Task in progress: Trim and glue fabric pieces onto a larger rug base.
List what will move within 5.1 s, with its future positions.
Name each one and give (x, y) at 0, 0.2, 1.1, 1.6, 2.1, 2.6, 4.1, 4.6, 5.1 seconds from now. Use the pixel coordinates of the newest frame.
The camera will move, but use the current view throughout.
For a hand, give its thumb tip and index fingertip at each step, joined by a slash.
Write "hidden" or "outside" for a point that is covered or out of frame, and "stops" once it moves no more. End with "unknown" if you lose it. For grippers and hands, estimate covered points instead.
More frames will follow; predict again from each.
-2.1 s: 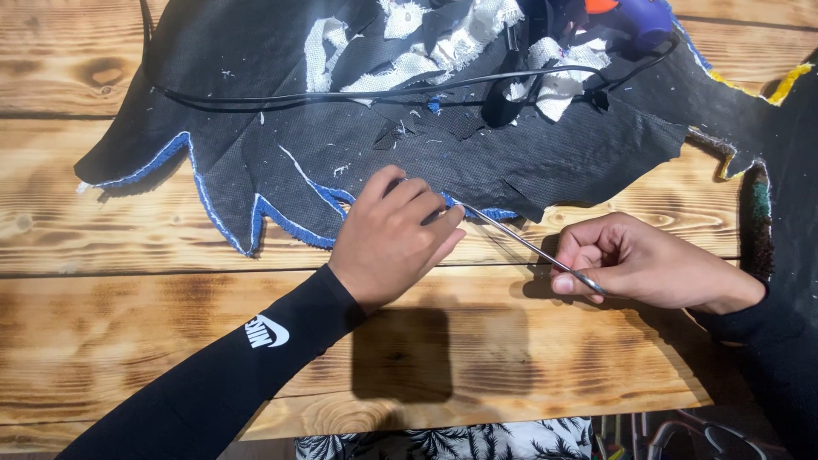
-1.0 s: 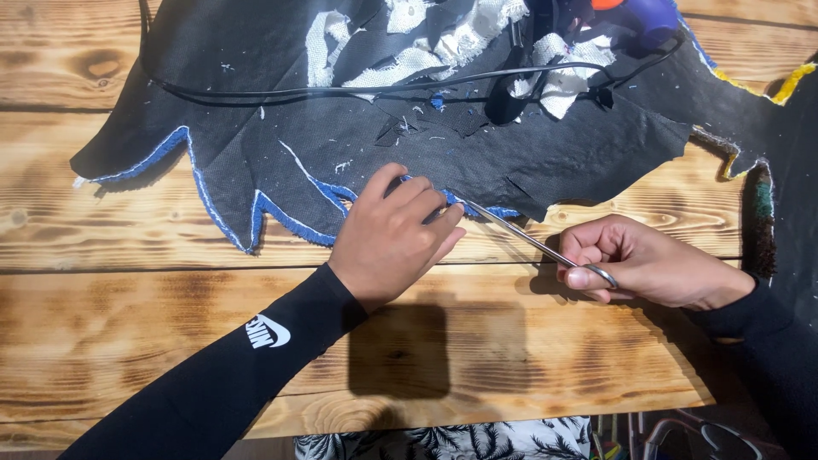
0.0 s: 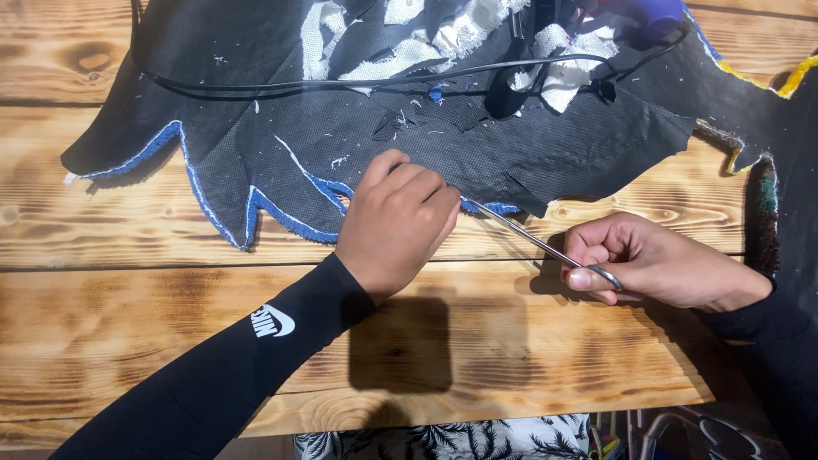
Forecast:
silver metal scissors: (541, 244) (538, 244) (539, 241) (545, 241) (540, 240) (542, 238) (553, 242) (558, 245) (551, 252)
right hand: (571, 282)/(595, 290) (568, 280)/(589, 289) (569, 267)/(584, 278) (576, 265)/(586, 286) (569, 263)/(577, 282) (571, 259)/(578, 278) (588, 266)/(589, 285) (594, 266)/(595, 286) (578, 281)/(595, 291)

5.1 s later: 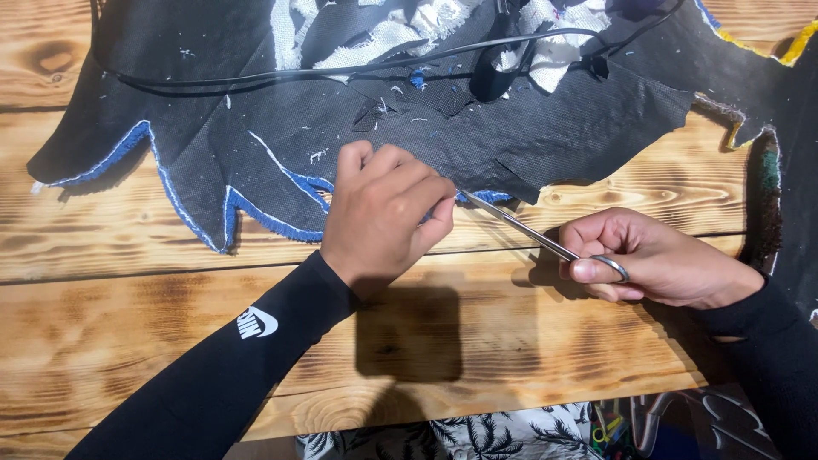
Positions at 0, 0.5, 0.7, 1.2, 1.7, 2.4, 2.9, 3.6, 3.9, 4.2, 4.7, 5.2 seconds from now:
silver metal scissors: (546, 240) (542, 242) (537, 243) (533, 241) (531, 240) (554, 231) (575, 222) (596, 234) (591, 244) (569, 256) (550, 265) (552, 279)
left hand: (452, 201)/(447, 197) (450, 202)/(448, 200) (449, 202)/(448, 203) (450, 205)/(446, 206) (449, 205)/(445, 206) (434, 90)/(426, 99) (437, 113)/(428, 113) (512, 223)/(501, 200) (507, 185)/(500, 179) (501, 174)/(495, 173) (498, 188)/(513, 178) (487, 197)/(500, 186)
right hand: (574, 269)/(591, 279) (569, 274)/(580, 281) (565, 278)/(576, 281) (560, 282)/(578, 280) (560, 283)/(585, 277) (581, 265)/(581, 273) (603, 256)/(602, 269) (617, 269)/(618, 281) (615, 282)/(613, 290) (592, 304)/(607, 307) (560, 320)/(581, 316) (588, 307)/(553, 329)

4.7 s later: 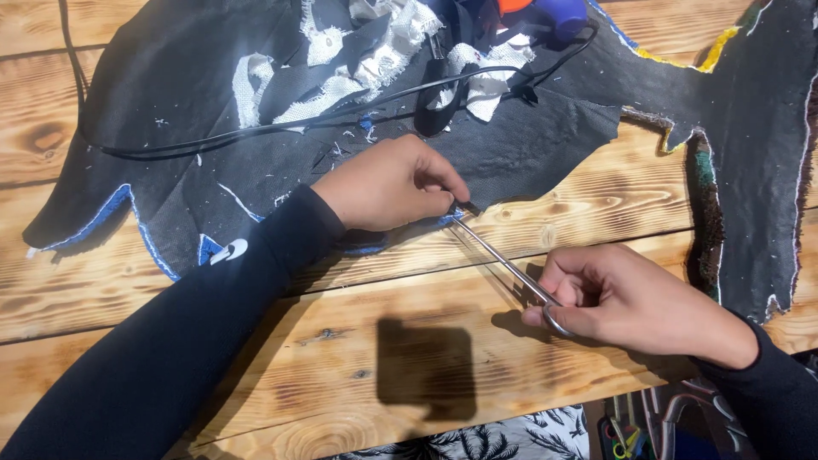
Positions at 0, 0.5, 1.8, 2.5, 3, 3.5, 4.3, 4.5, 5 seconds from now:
left hand: (451, 206)/(467, 195) (442, 215)/(455, 204) (448, 218)/(453, 206) (447, 209)/(452, 198) (448, 215)/(451, 206) (443, 210)/(447, 202) (441, 197)/(444, 188) (444, 204)/(445, 195) (448, 222)/(444, 207)
right hand: (528, 321)/(548, 316) (553, 306)/(526, 331) (550, 289)/(518, 317) (549, 286)/(516, 315) (548, 280)/(515, 309) (539, 290)/(509, 305) (547, 288)/(512, 312) (548, 281)/(512, 308) (552, 283)/(520, 305)

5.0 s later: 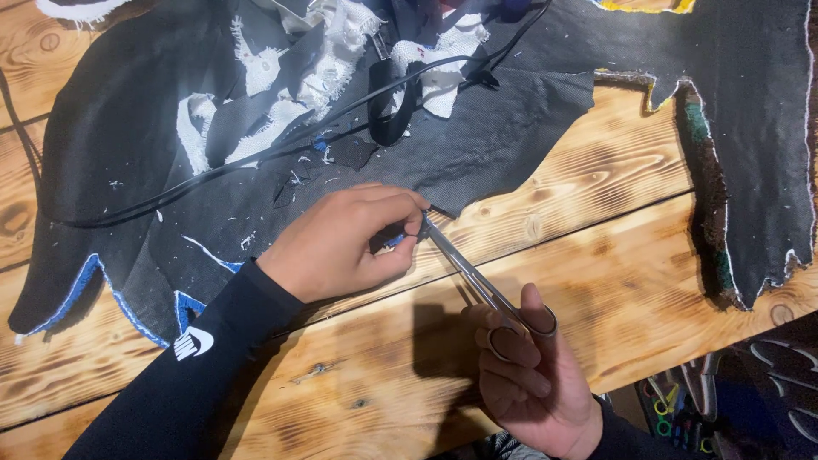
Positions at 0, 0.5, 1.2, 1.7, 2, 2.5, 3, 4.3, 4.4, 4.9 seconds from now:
silver metal scissors: (481, 284) (482, 291) (498, 296) (497, 296) (494, 296) (500, 297) (506, 296) (504, 285) (507, 285) (495, 282)
left hand: (411, 246)/(406, 229) (419, 232)/(426, 220) (447, 215)/(452, 208) (448, 220)/(460, 217) (450, 222)/(462, 219) (450, 222)/(461, 219) (449, 222)/(458, 222) (447, 221)/(457, 221) (447, 220)/(457, 220) (434, 210)/(440, 212)
right hand: (536, 290)/(503, 321) (535, 299)/(494, 326) (538, 353)/(569, 347) (532, 352)/(554, 342) (506, 349)/(530, 338) (518, 354)/(539, 342) (521, 362)/(545, 346) (530, 341)/(560, 329) (533, 338)/(565, 322) (511, 339)/(565, 326)

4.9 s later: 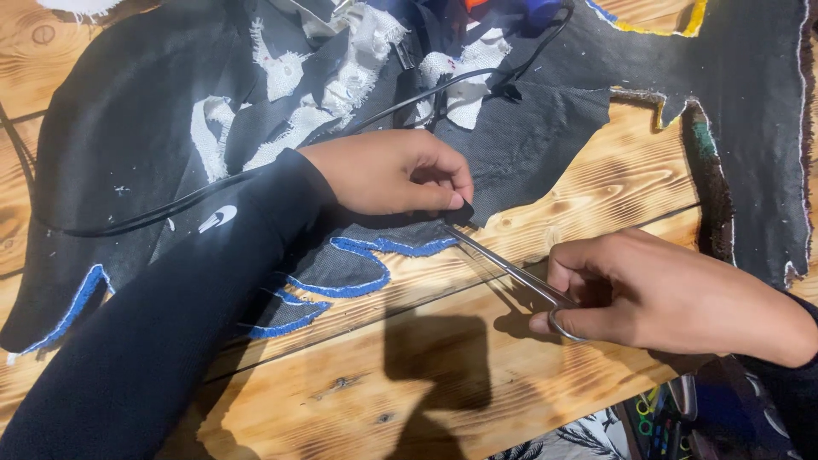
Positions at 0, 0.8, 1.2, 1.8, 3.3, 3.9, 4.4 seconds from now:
silver metal scissors: (519, 276) (522, 269) (511, 269) (516, 270) (518, 242) (512, 256) (509, 283)
left hand: (460, 206)/(462, 208) (450, 193)/(452, 199) (450, 191)/(452, 197) (446, 187)/(452, 191) (433, 223)/(423, 219) (423, 227)/(420, 231) (424, 222)/(421, 233)
right hand: (538, 331)/(589, 317) (551, 319)/(592, 304) (529, 320)/(571, 298) (545, 319)/(570, 297) (572, 281)/(567, 255) (565, 302)/(566, 279) (544, 297)/(533, 336)

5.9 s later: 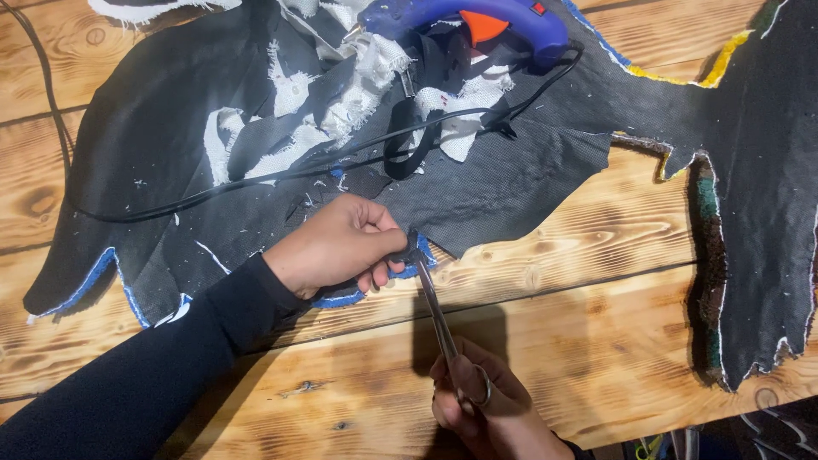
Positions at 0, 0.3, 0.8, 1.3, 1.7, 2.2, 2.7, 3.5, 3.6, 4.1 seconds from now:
silver metal scissors: (442, 330) (440, 324) (438, 328) (445, 324) (440, 324) (439, 320) (443, 315) (450, 305) stops
right hand: (464, 355)/(445, 380) (455, 353)/(433, 368) (447, 352)/(431, 369) (471, 352)/(442, 366) (467, 347)/(436, 369) (461, 338)/(430, 357) (469, 335)/(439, 360) (484, 326)/(444, 355) (487, 325)/(445, 351) (482, 319)/(447, 349)

